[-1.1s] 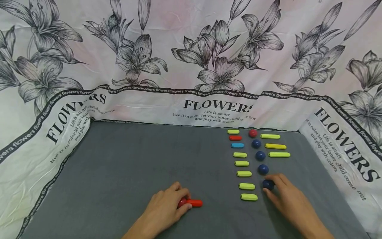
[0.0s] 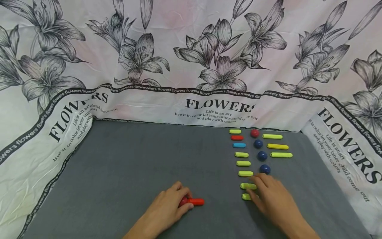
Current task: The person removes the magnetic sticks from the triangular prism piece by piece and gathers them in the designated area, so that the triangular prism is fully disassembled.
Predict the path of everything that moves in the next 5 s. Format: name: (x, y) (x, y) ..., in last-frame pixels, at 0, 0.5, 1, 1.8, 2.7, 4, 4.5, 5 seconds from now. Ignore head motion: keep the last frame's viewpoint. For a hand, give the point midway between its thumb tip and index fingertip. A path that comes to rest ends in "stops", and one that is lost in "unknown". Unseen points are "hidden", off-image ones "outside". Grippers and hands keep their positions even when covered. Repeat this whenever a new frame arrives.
short red magnetic stick: (196, 202) (198, 204) (197, 204) hidden (243, 204) (253, 212) stops
left hand: (196, 203) (195, 206) (196, 204) (197, 204) (197, 204) (199, 204) (199, 199) (183, 186)
right hand: (249, 186) (203, 205) (197, 205) (199, 203) (240, 205) (248, 213) (238, 206) (217, 203)

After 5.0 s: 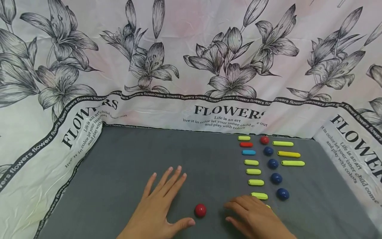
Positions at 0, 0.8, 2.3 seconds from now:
red magnetic ball: (201, 210) hidden (287, 213)
left hand: (193, 196) (191, 206) (195, 205)
right hand: (227, 213) (198, 224) (281, 213)

